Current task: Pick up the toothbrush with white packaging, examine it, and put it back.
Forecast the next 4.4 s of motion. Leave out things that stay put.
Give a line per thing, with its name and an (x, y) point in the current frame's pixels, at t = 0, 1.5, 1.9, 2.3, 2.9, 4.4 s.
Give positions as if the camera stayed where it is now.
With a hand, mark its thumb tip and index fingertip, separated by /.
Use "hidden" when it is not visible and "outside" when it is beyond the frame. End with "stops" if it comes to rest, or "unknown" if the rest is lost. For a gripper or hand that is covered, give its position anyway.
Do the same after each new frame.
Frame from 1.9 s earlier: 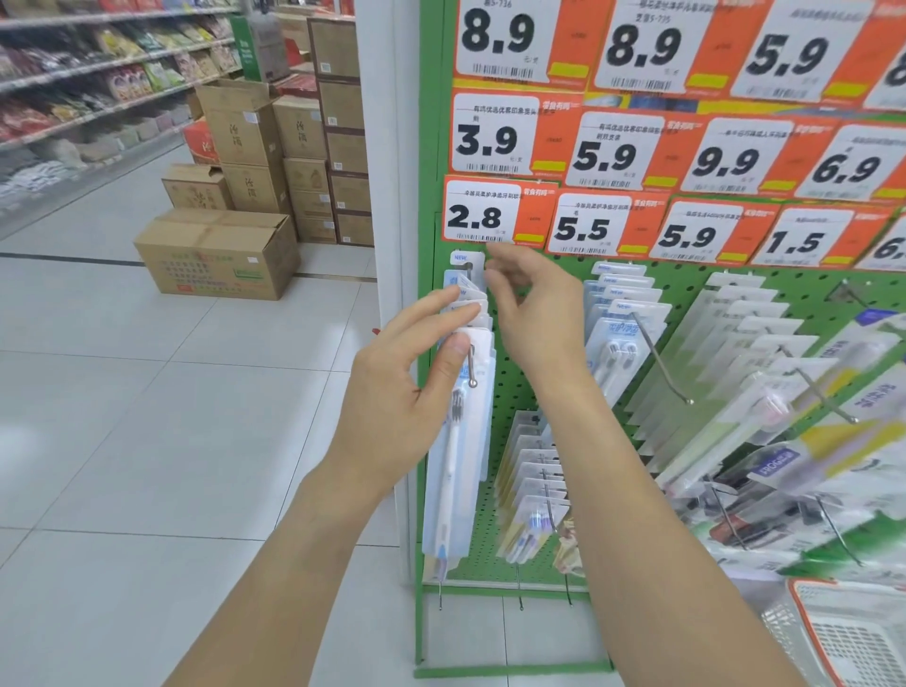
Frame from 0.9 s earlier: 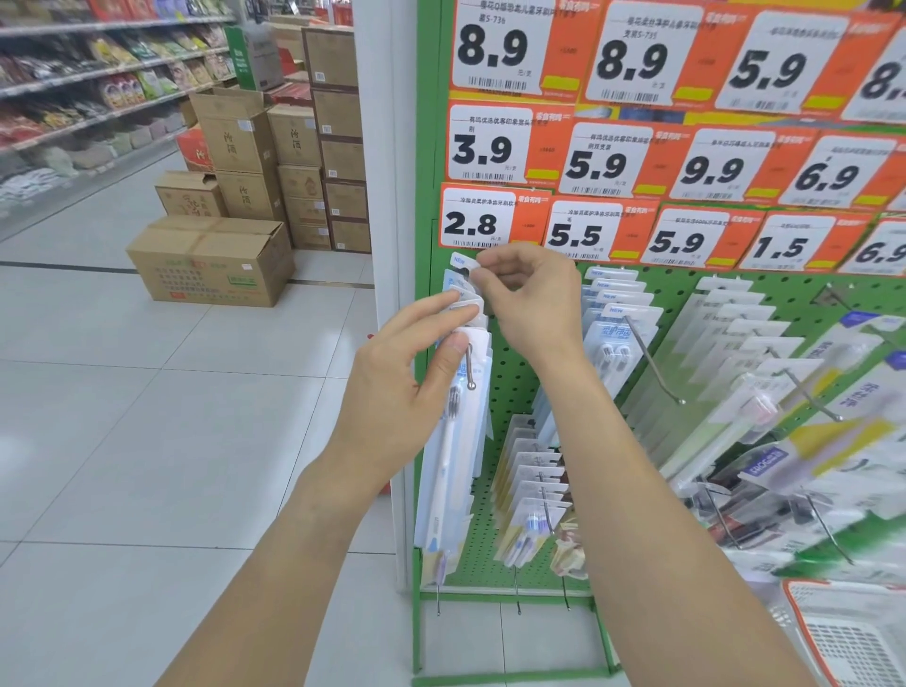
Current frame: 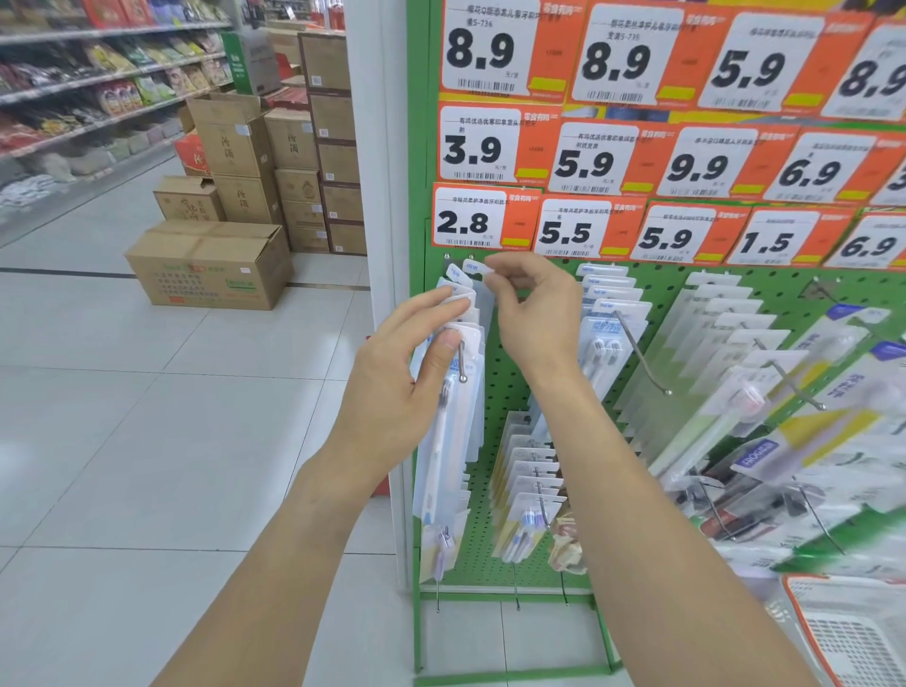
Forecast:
single white toothbrush in pale blue pack: (478, 361) (472, 533) (454, 617) (465, 612) (482, 599) (493, 544)
left hand: (449, 331)/(464, 302) (498, 521)/(498, 492) (483, 559)/(476, 533) (476, 564)/(481, 556) (466, 588)/(449, 638) (444, 590)/(440, 546)
right hand: (497, 277)/(488, 263) (522, 469)/(526, 455) (490, 519)/(502, 473) (504, 511)/(509, 491) (523, 518)/(525, 501) (567, 496)/(541, 500)

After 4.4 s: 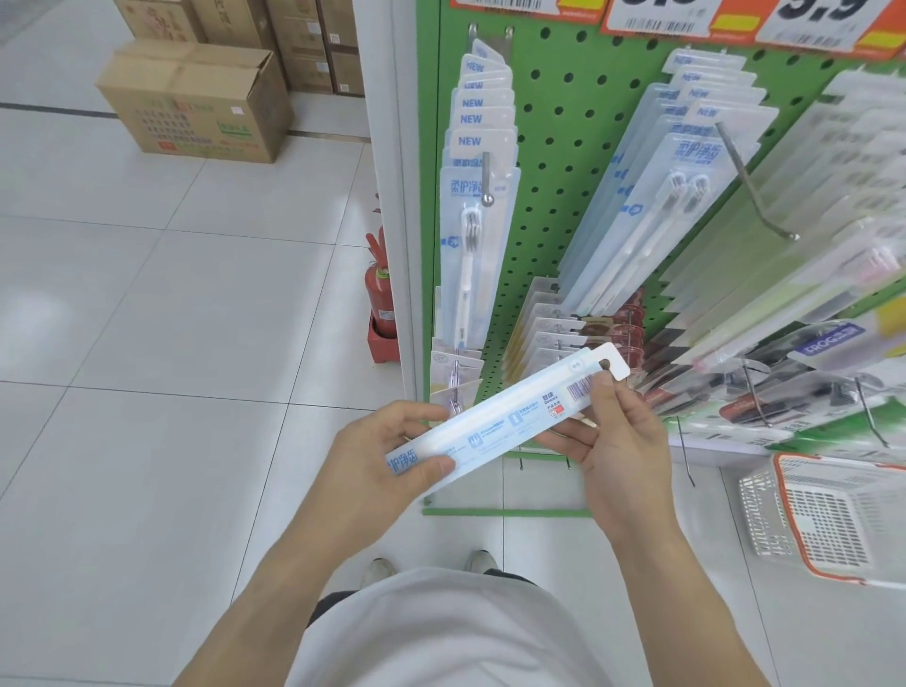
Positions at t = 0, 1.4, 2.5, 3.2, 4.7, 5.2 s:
single white toothbrush in pale blue pack: (507, 418) (408, 446) (467, 345) (466, 259) (475, 250) (479, 256)
left hand: (450, 459)/(448, 416) (436, 412)/(456, 371) (445, 256)/(455, 214) (444, 185)/(446, 135) (390, 231)/(427, 217) (432, 256)/(451, 249)
right hand: (598, 374)/(567, 376) (466, 431)/(457, 391) (476, 300)/(513, 240) (472, 209)/(507, 165) (445, 227)/(512, 184) (590, 288)/(597, 281)

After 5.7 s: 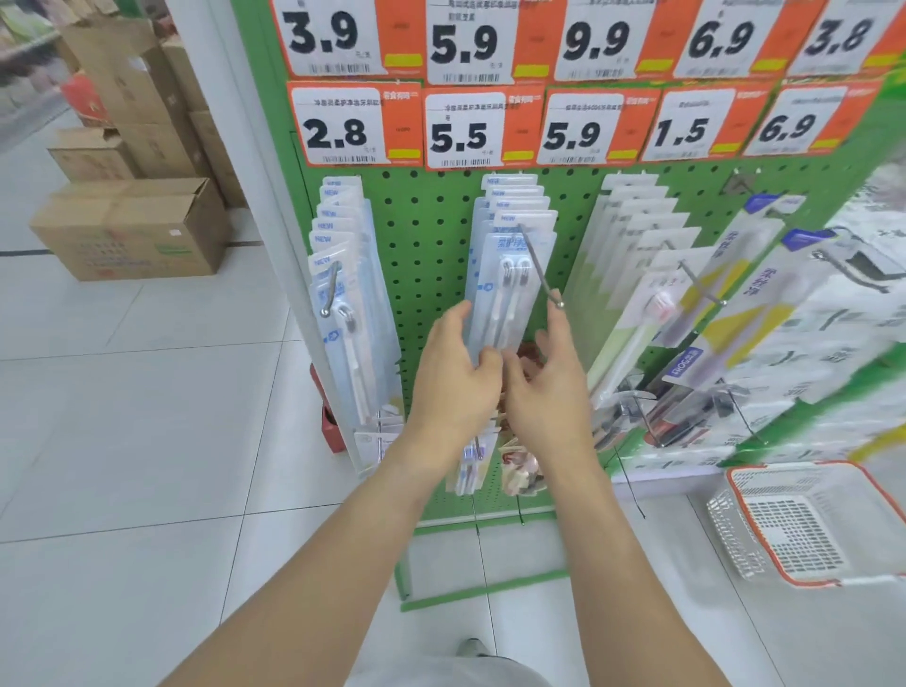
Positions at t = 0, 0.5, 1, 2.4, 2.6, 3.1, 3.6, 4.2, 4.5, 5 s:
twin white toothbrushes in pale blue pack: (503, 305) (507, 325) (522, 370) (539, 410) (526, 435) (481, 533) (474, 555) (471, 539) (467, 530) (454, 488)
left hand: (486, 345)/(472, 296) (495, 339)/(491, 333) (508, 390)/(509, 374) (519, 433)/(526, 398) (515, 442)/(511, 414) (481, 470)/(468, 425) (460, 459)/(449, 440) (455, 474)/(432, 430) (453, 465)/(419, 426) (454, 451)/(411, 399)
right hand: (506, 349)/(548, 287) (509, 375)/(530, 323) (523, 406)/(555, 378) (524, 445)/(557, 412) (508, 474)/(522, 458) (488, 538)/(490, 519) (476, 559)/(470, 544) (484, 562)/(495, 560) (492, 590)/(494, 559) (478, 556)/(464, 508)

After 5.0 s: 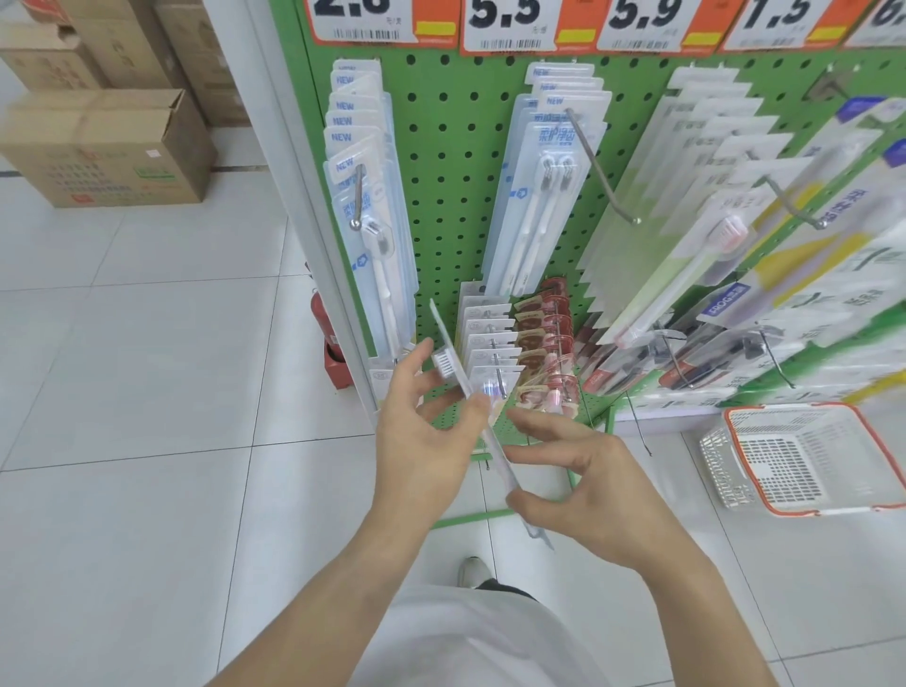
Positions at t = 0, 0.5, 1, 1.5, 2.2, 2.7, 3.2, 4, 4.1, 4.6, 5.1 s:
twin white toothbrushes in pale blue pack: (486, 429) (484, 450) (489, 465) (504, 483) (518, 468) (535, 431) (521, 438) (482, 433) (479, 433) (525, 417) (552, 416)
left hand: (485, 391)/(437, 335) (468, 386)/(453, 358) (461, 373)/(448, 378) (483, 410)/(476, 391) (482, 496)/(490, 474) (448, 455)/(433, 435) (407, 414)/(421, 431) (497, 462)/(495, 409) (511, 470)/(520, 416) (493, 440)/(524, 389) (531, 396)/(555, 359)
right hand: (508, 496)/(494, 449) (501, 503)/(499, 399) (513, 510)/(499, 428) (524, 482)/(514, 467) (561, 423)/(576, 389) (637, 385)/(611, 389) (573, 424)/(585, 404) (575, 409)/(550, 408) (567, 415)/(543, 410) (584, 431)/(545, 399) (568, 400)/(593, 356)

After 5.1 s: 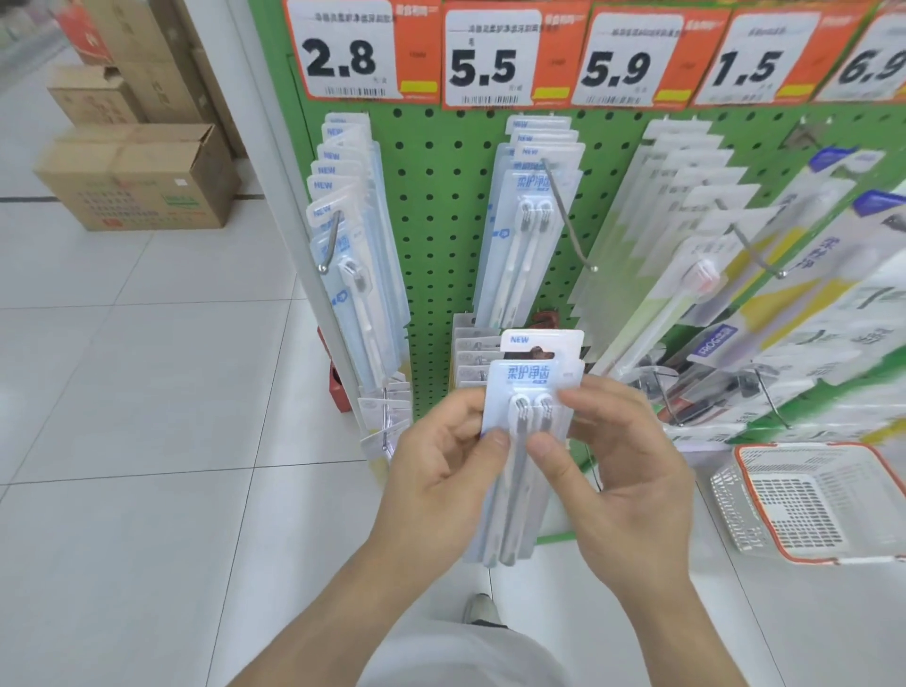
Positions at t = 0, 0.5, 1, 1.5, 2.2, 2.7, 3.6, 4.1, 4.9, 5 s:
twin white toothbrushes in pale blue pack: (520, 453) (567, 390) (550, 371) (544, 319) (528, 304) (531, 303) (535, 290) (533, 297) stops
twin white toothbrushes in pale blue pack: (521, 244) (521, 244) (521, 244) (521, 244) (526, 185) (545, 187) (640, 295) (550, 425) (478, 527) (480, 529)
left hand: (501, 433)/(525, 397) (548, 378)/(570, 334) (547, 350)/(562, 302) (552, 254)/(546, 189) (535, 249)/(543, 181) (536, 250)/(542, 181) (543, 245)/(535, 185) (523, 385)/(517, 337) (460, 462)/(469, 452) (463, 474)/(474, 472)
right hand: (536, 438)/(560, 395) (594, 378)/(642, 319) (577, 343)/(615, 285) (571, 291)/(594, 255) (597, 148)/(555, 127) (585, 143)/(557, 143) (727, 202)/(712, 165) (620, 350)/(631, 334) (490, 463)/(505, 412) (495, 460)/(509, 412)

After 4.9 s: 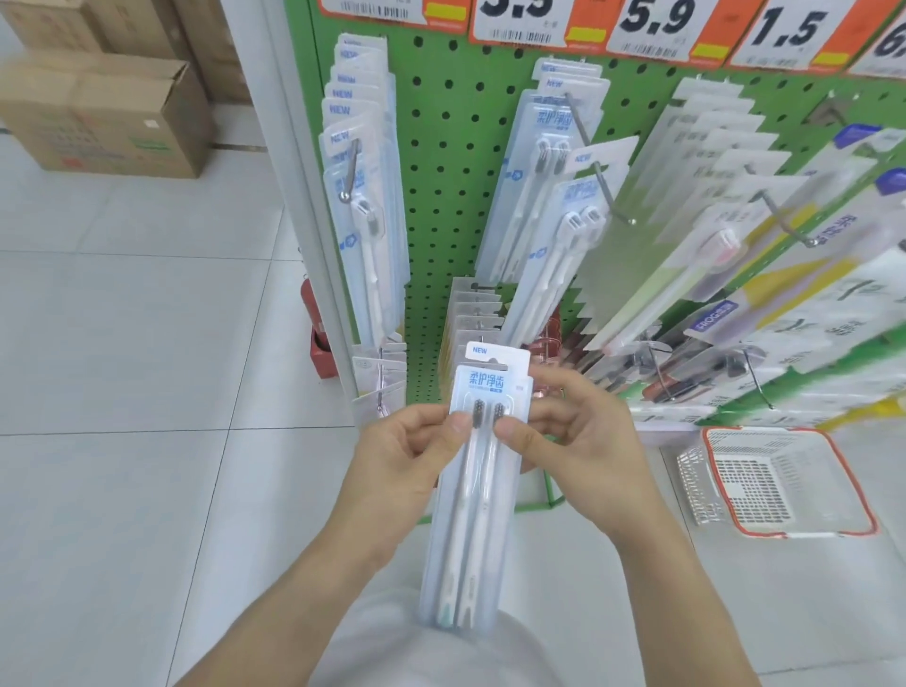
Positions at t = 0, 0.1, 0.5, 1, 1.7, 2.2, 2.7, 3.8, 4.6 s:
twin white toothbrushes in pale blue pack: (476, 489) (475, 491) (470, 480) (501, 452) (512, 429) (518, 431) (512, 429) (496, 483) (489, 490)
left hand: (467, 421)/(474, 413) (467, 434)/(477, 434) (457, 452)/(467, 449) (452, 466)/(461, 470) (445, 467)/(461, 473) (465, 483)/(474, 441) (491, 498)/(502, 424) (460, 504)/(458, 470) (412, 485)/(433, 479)
right hand: (497, 424)/(513, 374) (501, 421)/(516, 375) (509, 413)/(507, 390) (549, 410)/(552, 379) (515, 447)/(527, 428) (514, 458)/(519, 424) (482, 481)/(499, 456) (559, 413)/(573, 425) (542, 444)/(563, 438)

